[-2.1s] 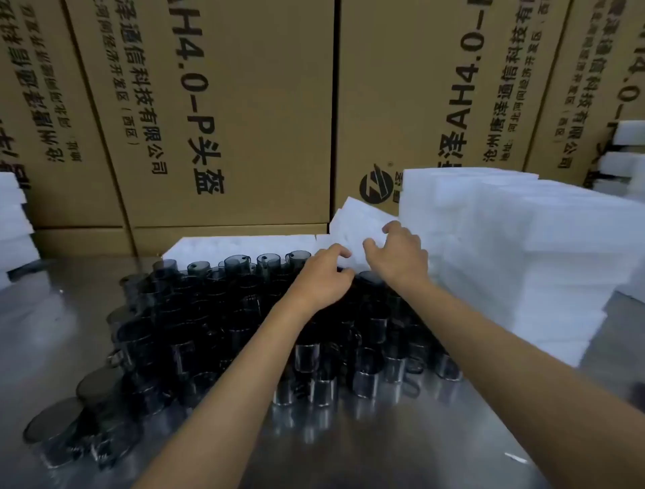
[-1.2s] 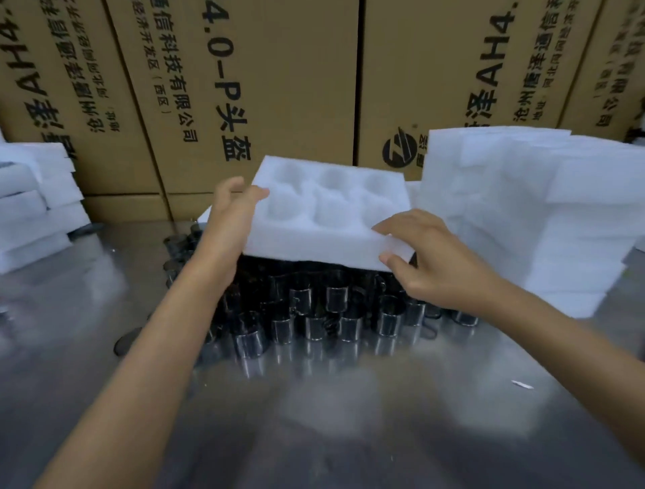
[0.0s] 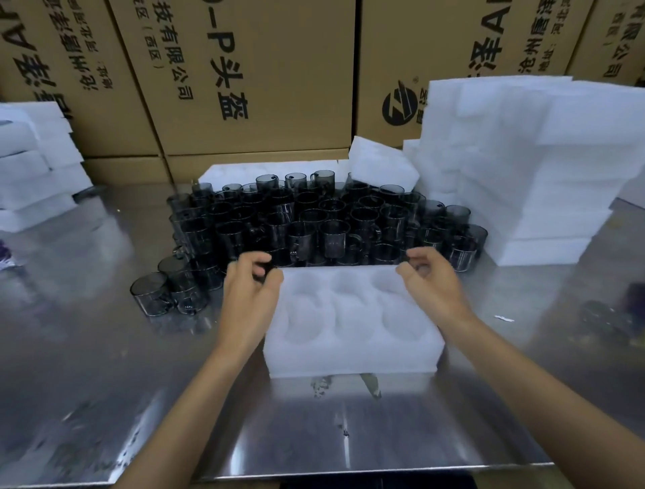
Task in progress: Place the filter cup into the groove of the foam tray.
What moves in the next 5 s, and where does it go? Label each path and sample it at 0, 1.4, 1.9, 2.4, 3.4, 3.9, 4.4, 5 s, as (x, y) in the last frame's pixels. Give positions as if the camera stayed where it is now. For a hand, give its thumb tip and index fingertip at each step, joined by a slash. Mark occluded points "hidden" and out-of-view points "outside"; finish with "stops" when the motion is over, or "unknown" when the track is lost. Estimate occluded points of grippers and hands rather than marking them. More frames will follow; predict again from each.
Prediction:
smoky gray filter cup: hidden hidden hidden hidden (351, 235) (347, 270) (339, 275) (343, 278)
left hand: (277, 268)/(272, 255) (293, 278)/(299, 270) (279, 283)/(293, 278) (280, 304)/(298, 273) (338, 248)/(337, 238) (333, 284)/(337, 270) (330, 273)/(339, 259) (330, 293)/(345, 269)
right hand: (400, 265)/(403, 255) (321, 261)/(312, 250) (317, 276)/(310, 248) (331, 296)/(309, 268) (360, 236)/(357, 235) (348, 257)/(357, 260) (343, 271)/(354, 267) (360, 296)/(344, 266)

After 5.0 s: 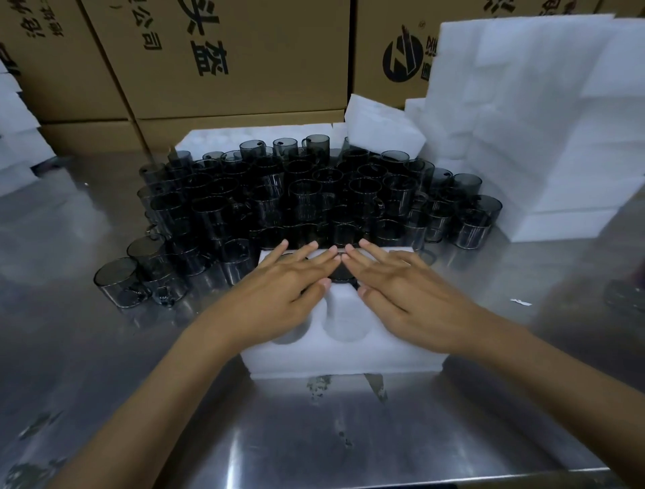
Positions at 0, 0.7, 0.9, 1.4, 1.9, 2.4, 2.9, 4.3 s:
smoky gray filter cup: hidden (364, 212) (361, 216) (402, 255) (398, 266) stops
smoky gray filter cup: hidden hidden hidden hidden hidden (402, 195) (391, 195) (282, 313)
left hand: (327, 280)/(343, 251) (355, 212)/(363, 186) (354, 210)/(357, 188) (393, 271)/(389, 262) (375, 284)/(392, 250) (375, 280)/(391, 260) (340, 244)/(361, 222) (298, 346)/(291, 283)
right hand: (361, 283)/(342, 248) (370, 209)/(376, 216) (372, 209)/(373, 214) (412, 212)/(425, 240) (420, 278)/(399, 255) (435, 208)/(427, 192) (411, 192)/(407, 201) (296, 301)/(279, 275)

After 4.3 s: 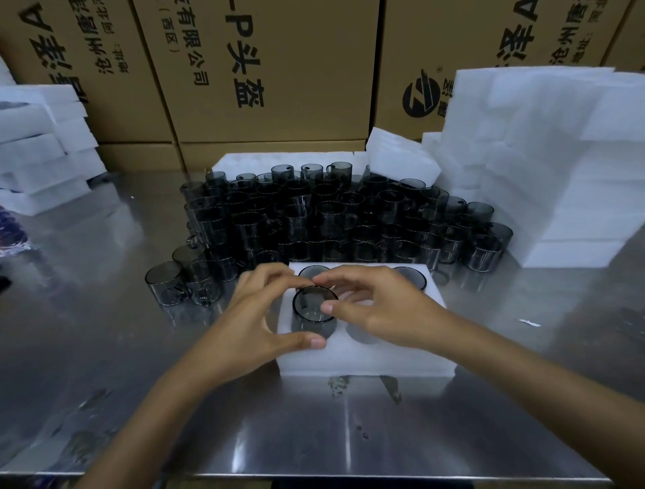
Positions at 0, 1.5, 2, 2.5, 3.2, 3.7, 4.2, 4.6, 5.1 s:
smoky gray filter cup: (314, 311) (329, 321) stops
smoky gray filter cup: hidden (340, 220) (390, 261) (381, 309) (378, 324) (398, 327) stops
smoky gray filter cup: hidden hidden hidden hidden hidden (298, 228) (364, 244) (420, 302) (428, 313)
left hand: (326, 342)/(320, 289) (339, 227)/(336, 225) (407, 282)/(379, 250) (375, 323)/(366, 279) (365, 334)/(371, 294) (296, 232)/(300, 215) (367, 261)/(360, 244) (425, 320)/(430, 267) (431, 337)/(436, 281)
right hand: (323, 304)/(309, 281) (381, 250)/(374, 225) (354, 303)/(363, 260) (355, 345)/(361, 289) (361, 363)/(364, 288) (371, 294)/(357, 292) (376, 278)/(380, 223) (412, 329)/(410, 263) (426, 344)/(416, 288)

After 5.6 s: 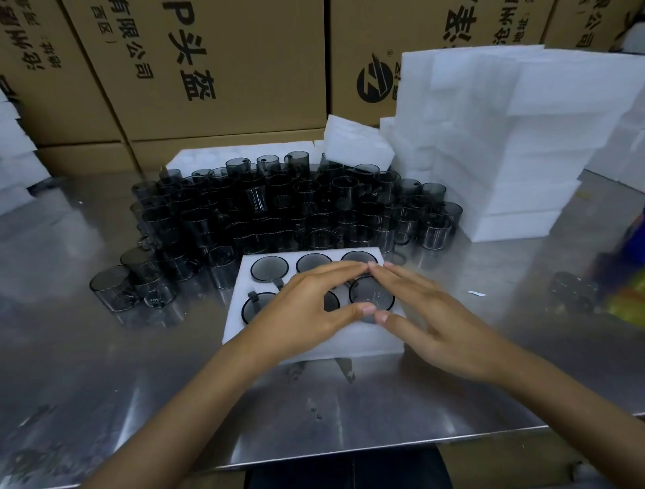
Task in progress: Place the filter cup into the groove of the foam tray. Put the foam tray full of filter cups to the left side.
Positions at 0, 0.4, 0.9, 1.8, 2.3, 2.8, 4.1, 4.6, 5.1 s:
white foam tray: (315, 305) (315, 305) (315, 305) (321, 315) (366, 247) (276, 143) (61, 205) (88, 194) (111, 184)
smoky gray filter cup: (269, 269) (269, 269) (269, 269) (277, 269) (319, 189) (281, 93) (97, 184) (119, 173) (138, 164)
smoky gray filter cup: (313, 263) (313, 263) (313, 263) (323, 267) (374, 199) (302, 116) (91, 193) (110, 183) (127, 174)
smoky gray filter cup: (359, 259) (359, 259) (359, 259) (377, 269) (436, 208) (329, 147) (82, 203) (99, 192) (114, 184)
smoky gray filter cup: (256, 309) (256, 309) (256, 309) (248, 325) (293, 238) (218, 99) (55, 179) (86, 172) (111, 165)
smoky gray filter cup: (329, 302) (329, 302) (329, 302) (318, 324) (357, 251) (232, 124) (43, 187) (74, 180) (99, 173)
smoky gray filter cup: (371, 296) (371, 302) (369, 303) (376, 328) (433, 263) (265, 158) (29, 199) (57, 191) (82, 185)
left hand: (373, 305)/(370, 262) (375, 310)/(373, 269) (371, 310)/(369, 272) (359, 313)/(365, 261) (265, 227)/(263, 190) (267, 164)/(228, 175) (11, 191)/(10, 220) unknown
right hand: (376, 314)/(368, 261) (375, 324)/(369, 270) (377, 308)/(367, 270) (372, 279)/(361, 290) (437, 218)/(411, 217) (310, 154)/(311, 152) (231, 212)/(253, 190) (234, 243)/(229, 222) (235, 246)/(232, 228)

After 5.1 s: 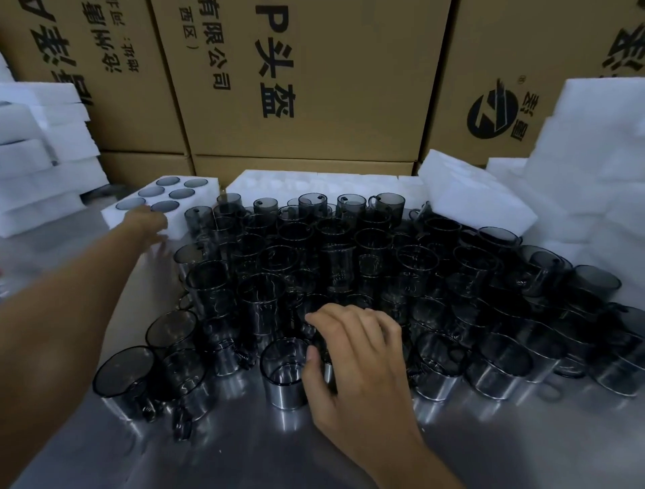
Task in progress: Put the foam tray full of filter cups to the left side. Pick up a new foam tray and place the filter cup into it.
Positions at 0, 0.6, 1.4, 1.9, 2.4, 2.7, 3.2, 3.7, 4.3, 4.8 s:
white foam tray: (163, 204) (186, 197) (170, 201) stops
white foam tray: (475, 194) (475, 194) (484, 192) (478, 160) (573, 139) (545, 286) outside outside outside outside
smoky gray filter cup: (182, 194) (194, 187) stops
smoky gray filter cup: hidden hidden hidden hidden hidden hidden hidden (446, 359) (460, 367) (402, 425)
left hand: (177, 217)/(173, 215) (192, 199)/(192, 184) (464, 204)/(467, 172) (460, 189)/(451, 169) (594, 297)/(589, 285) outside (413, 475)/(432, 423) (377, 398)/(403, 375) (375, 387)/(394, 354) (406, 449)/(417, 358)
right hand: (309, 349)/(308, 317) (308, 352)/(305, 325) (496, 359)/(494, 320) (504, 349)/(505, 311) outside/(643, 227) outside outside (456, 367)/(443, 373) (465, 353)/(456, 356) (441, 422)/(418, 417)

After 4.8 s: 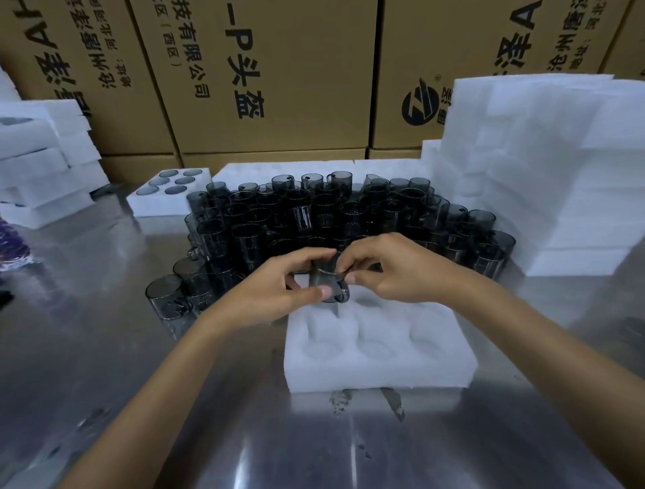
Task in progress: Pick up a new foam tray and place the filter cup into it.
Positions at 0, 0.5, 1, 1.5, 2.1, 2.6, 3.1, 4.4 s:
smoky gray filter cup: (329, 279) (322, 287) (321, 294) stops
smoky gray filter cup: hidden hidden hidden (339, 261) (338, 258) (350, 247) (357, 253) (369, 290)
left hand: (329, 287)/(336, 245) (324, 305)/(326, 254) (318, 297)/(324, 269) (309, 280)/(327, 271) (297, 247)/(318, 240) (348, 258)/(341, 219) (356, 276)/(353, 234) (367, 286)/(375, 266)
right hand: (349, 276)/(338, 276) (341, 289)/(330, 265) (340, 299)/(327, 279) (352, 256)/(338, 251) (344, 252)/(336, 255) (359, 236)/(354, 235) (378, 236)/(377, 247) (374, 290)/(373, 281)

